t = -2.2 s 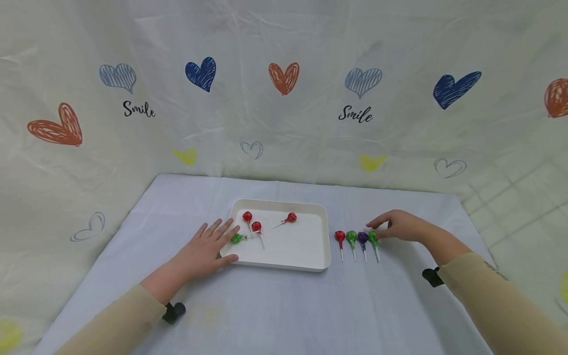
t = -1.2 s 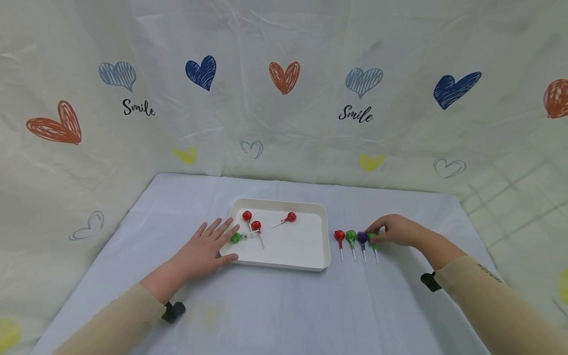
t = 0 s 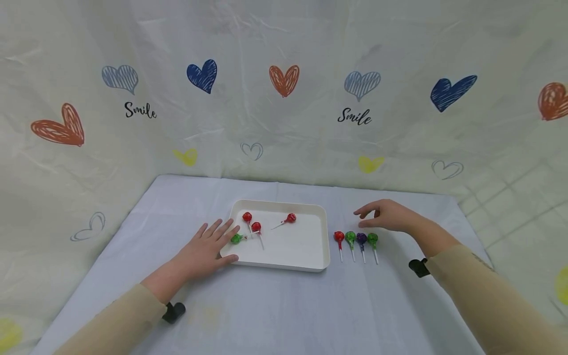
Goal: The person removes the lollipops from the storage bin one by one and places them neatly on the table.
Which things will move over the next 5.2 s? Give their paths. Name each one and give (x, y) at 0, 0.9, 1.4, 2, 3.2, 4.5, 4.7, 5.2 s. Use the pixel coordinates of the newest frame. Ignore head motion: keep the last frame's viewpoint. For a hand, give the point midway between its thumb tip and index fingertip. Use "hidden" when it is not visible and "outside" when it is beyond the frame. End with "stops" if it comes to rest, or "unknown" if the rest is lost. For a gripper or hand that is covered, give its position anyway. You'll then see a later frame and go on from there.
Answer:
red lollipop: (290, 219) (290, 219) (290, 219) (290, 217) (294, 229) (294, 223) (296, 221) (316, 213)
right hand: (364, 222) (307, 211) (299, 217) (296, 219) (301, 228) (299, 223) (302, 222) (322, 215)

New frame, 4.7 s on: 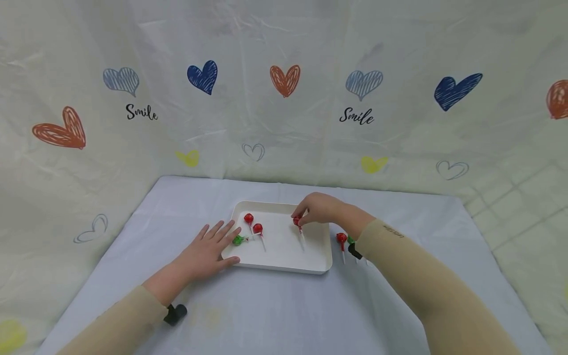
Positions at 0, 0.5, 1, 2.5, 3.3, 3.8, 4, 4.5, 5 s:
red lollipop: (297, 222) (317, 214) (355, 224) (384, 240) stops
right hand: (304, 223) (324, 216) (361, 225) (391, 242) (390, 234) (371, 224) (357, 221) (318, 216) (298, 216)

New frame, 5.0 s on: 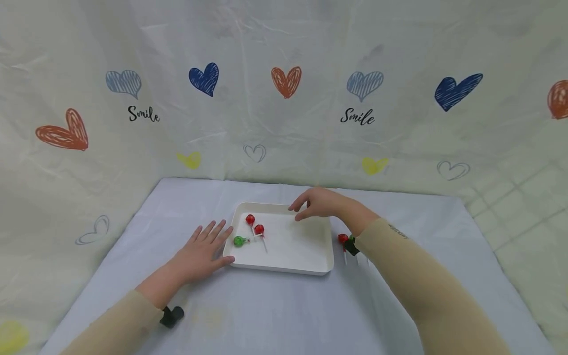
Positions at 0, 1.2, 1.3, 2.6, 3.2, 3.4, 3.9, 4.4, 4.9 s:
red lollipop: (259, 231) (259, 229) (259, 229) (271, 231) (282, 226) (289, 224) (323, 221) (368, 231) (399, 237)
right hand: (300, 217) (265, 231) (265, 231) (276, 233) (287, 227) (294, 225) (329, 223) (374, 232) (404, 239)

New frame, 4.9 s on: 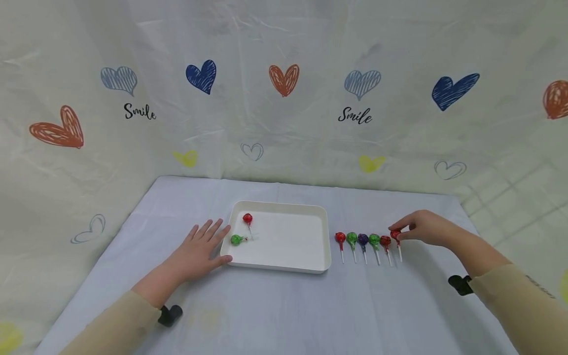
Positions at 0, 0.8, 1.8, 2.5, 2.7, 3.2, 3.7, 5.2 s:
red lollipop: (248, 219) (248, 219) (248, 219) (248, 219) (248, 219) (248, 219) (248, 219) (262, 224)
right hand: (401, 237) (402, 243) (390, 229) (340, 215) (322, 215) (289, 219) (268, 219) (269, 227)

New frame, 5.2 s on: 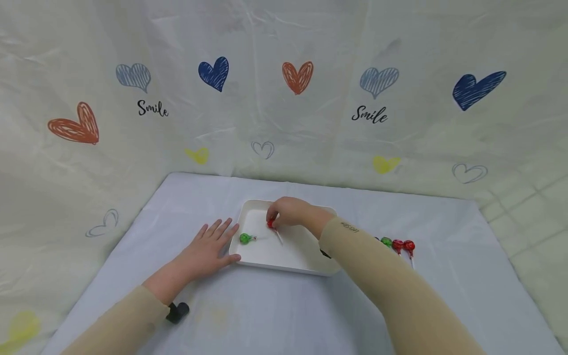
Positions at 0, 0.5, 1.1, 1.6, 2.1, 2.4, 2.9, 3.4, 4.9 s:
red lollipop: (272, 224) (277, 228) (278, 228) (279, 229) (281, 222) (289, 218) (314, 213) (351, 219) (421, 247)
right hand: (278, 226) (284, 225) (283, 229) (285, 229) (289, 223) (296, 219) (322, 214) (359, 220) (429, 247)

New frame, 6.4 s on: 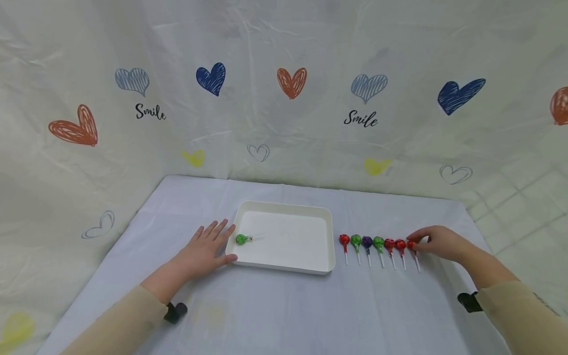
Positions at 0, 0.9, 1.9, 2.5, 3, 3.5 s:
right hand: (418, 246) (415, 246) (416, 246) (413, 238) (391, 226) (352, 217)

